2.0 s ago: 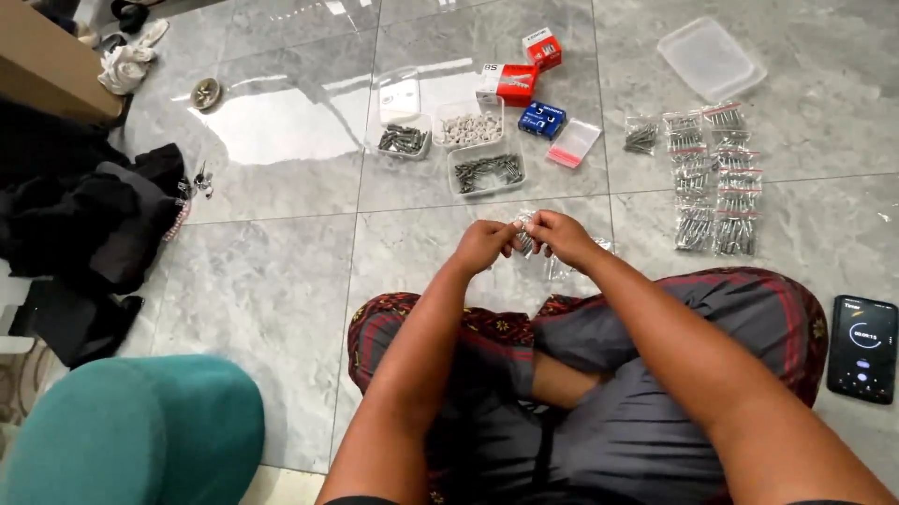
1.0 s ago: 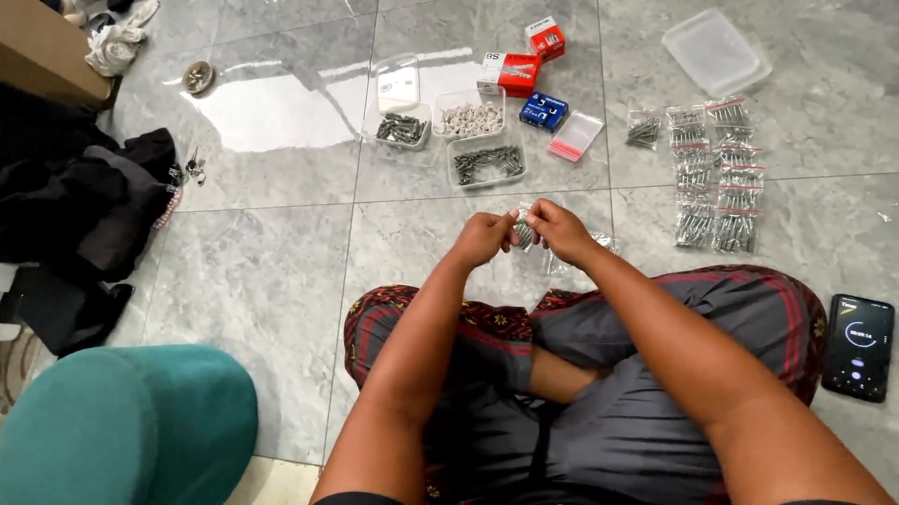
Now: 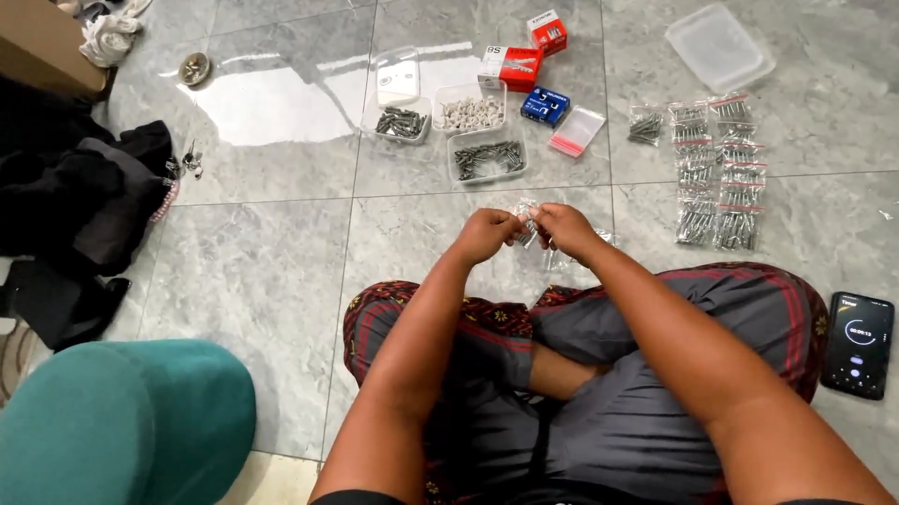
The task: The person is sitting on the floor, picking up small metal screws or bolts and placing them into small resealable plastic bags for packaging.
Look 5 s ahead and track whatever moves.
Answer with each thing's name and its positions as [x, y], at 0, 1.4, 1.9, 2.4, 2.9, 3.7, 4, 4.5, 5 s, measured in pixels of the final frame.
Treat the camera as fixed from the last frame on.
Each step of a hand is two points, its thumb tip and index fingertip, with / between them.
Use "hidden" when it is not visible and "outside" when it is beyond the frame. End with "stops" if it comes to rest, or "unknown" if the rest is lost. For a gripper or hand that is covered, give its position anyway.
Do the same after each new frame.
right hand: [535, 212]/[538, 230] [529, 213]/[533, 234] [526, 216]/[532, 230] [530, 218]/[533, 225] [529, 217]/[533, 225] [532, 221]/[535, 238] [532, 232]/[532, 228] stops

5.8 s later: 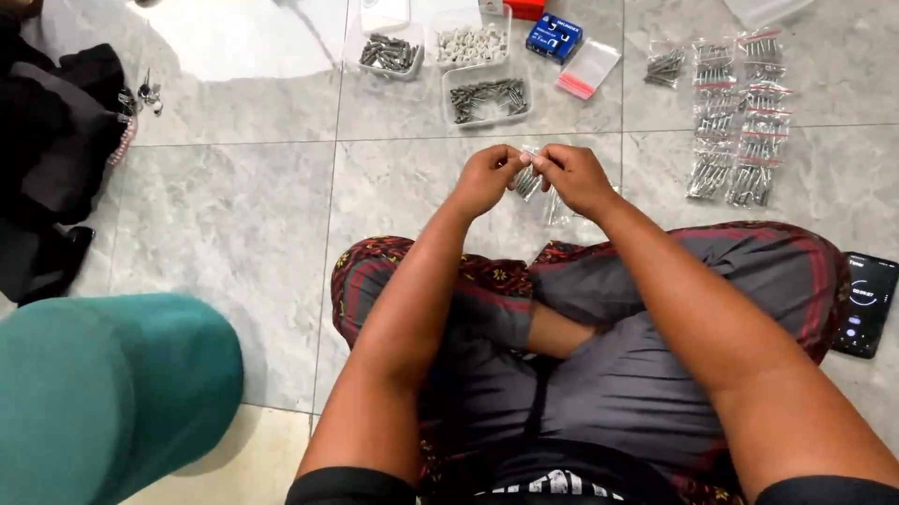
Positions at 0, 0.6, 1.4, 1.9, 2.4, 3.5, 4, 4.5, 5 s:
left hand: [524, 159]/[524, 169] [524, 163]/[528, 180] [529, 163]/[529, 178] [525, 158]/[525, 176] [525, 163]/[525, 182] [532, 167]/[526, 187] [529, 166]/[526, 184] [532, 180]/[530, 179] [524, 164]/[526, 187]
right hand: [536, 160]/[534, 178] [538, 159]/[539, 177] [538, 159]/[538, 181] [540, 161]/[541, 188] [540, 163]/[540, 184] [539, 172]/[543, 187] [539, 169]/[547, 197] [544, 175]/[548, 190] [543, 174]/[543, 187]

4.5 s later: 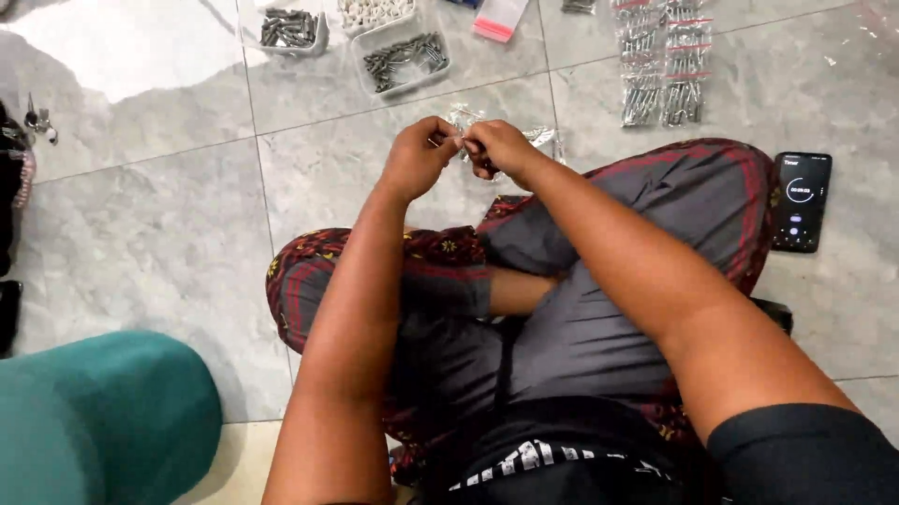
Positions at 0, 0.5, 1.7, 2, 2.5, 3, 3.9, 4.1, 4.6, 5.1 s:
left hand: [458, 142]/[456, 141] [447, 127]/[454, 151] [467, 125]/[468, 140] [460, 125]/[461, 121] [452, 119]/[458, 141] [457, 130]/[458, 145] [454, 118]/[454, 155] [455, 122]/[457, 152] [458, 126]/[462, 152] [466, 131]/[466, 146]
right hand: [469, 135]/[476, 150] [464, 136]/[468, 149] [480, 113]/[482, 137] [470, 105]/[482, 128] [462, 110]/[475, 131] [474, 119]/[480, 137] [469, 125]/[476, 133] [468, 128]/[474, 134] [469, 130]/[474, 143] [477, 131]/[478, 147]

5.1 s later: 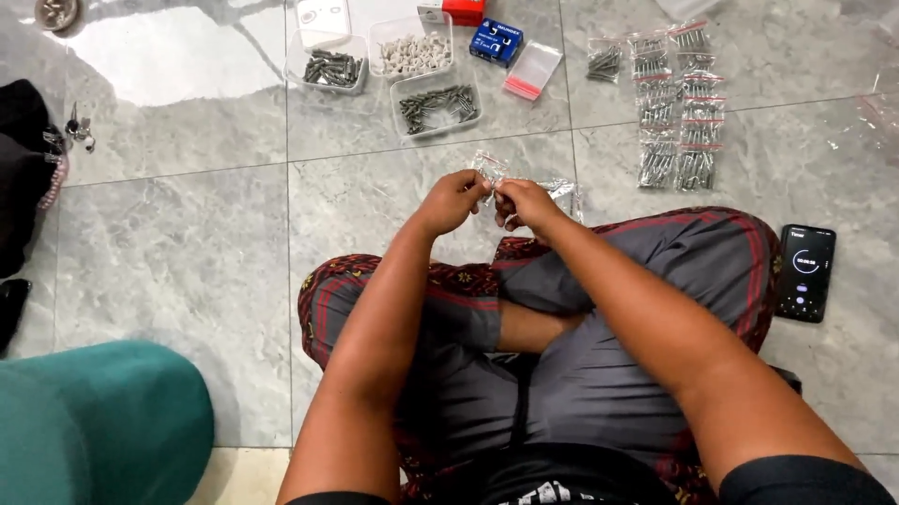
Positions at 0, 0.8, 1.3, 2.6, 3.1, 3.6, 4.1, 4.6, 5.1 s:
left hand: [489, 184]/[486, 197] [488, 172]/[491, 193] [488, 139]/[487, 160] [485, 148]/[485, 174] [492, 155]/[489, 173] [487, 148]/[488, 171] [492, 150]/[491, 178] [488, 162]/[486, 180] [492, 159]/[496, 182]
right hand: [498, 185]/[498, 200] [499, 176]/[501, 193] [500, 143]/[508, 158] [498, 154]/[503, 172] [509, 171]/[499, 175] [506, 163]/[501, 173] [504, 151]/[509, 172] stops

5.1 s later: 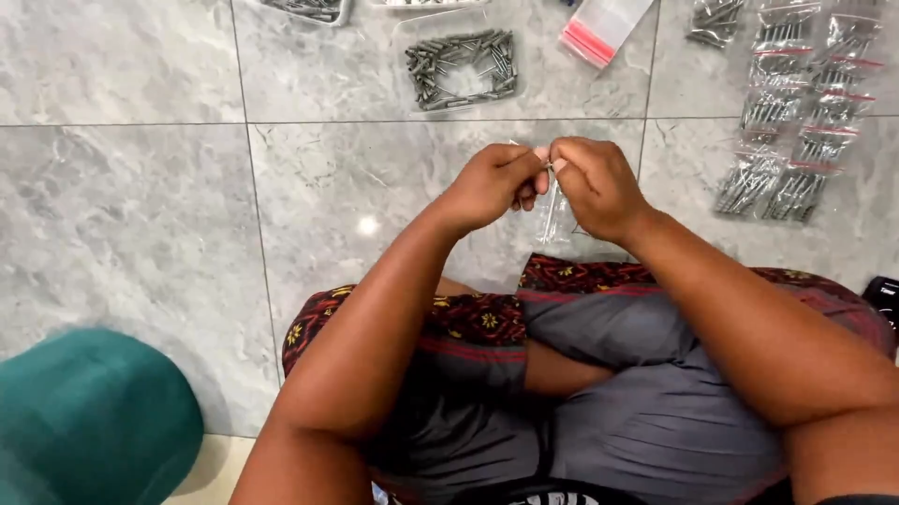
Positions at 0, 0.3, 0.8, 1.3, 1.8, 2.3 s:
small clear zip bag of screws: [539, 167] [541, 174] [536, 169] [531, 176] [535, 171] [521, 196]
left hand: [541, 155]/[543, 191] [541, 166]/[542, 183] [540, 180]/[535, 203] [537, 171]/[545, 184] [525, 167]/[534, 174] [525, 181]/[530, 180]
right hand: [562, 153]/[561, 180] [552, 156]/[554, 183] [557, 162]/[554, 188] [564, 153]/[559, 181] [550, 154]/[558, 168] [547, 166]/[548, 190]

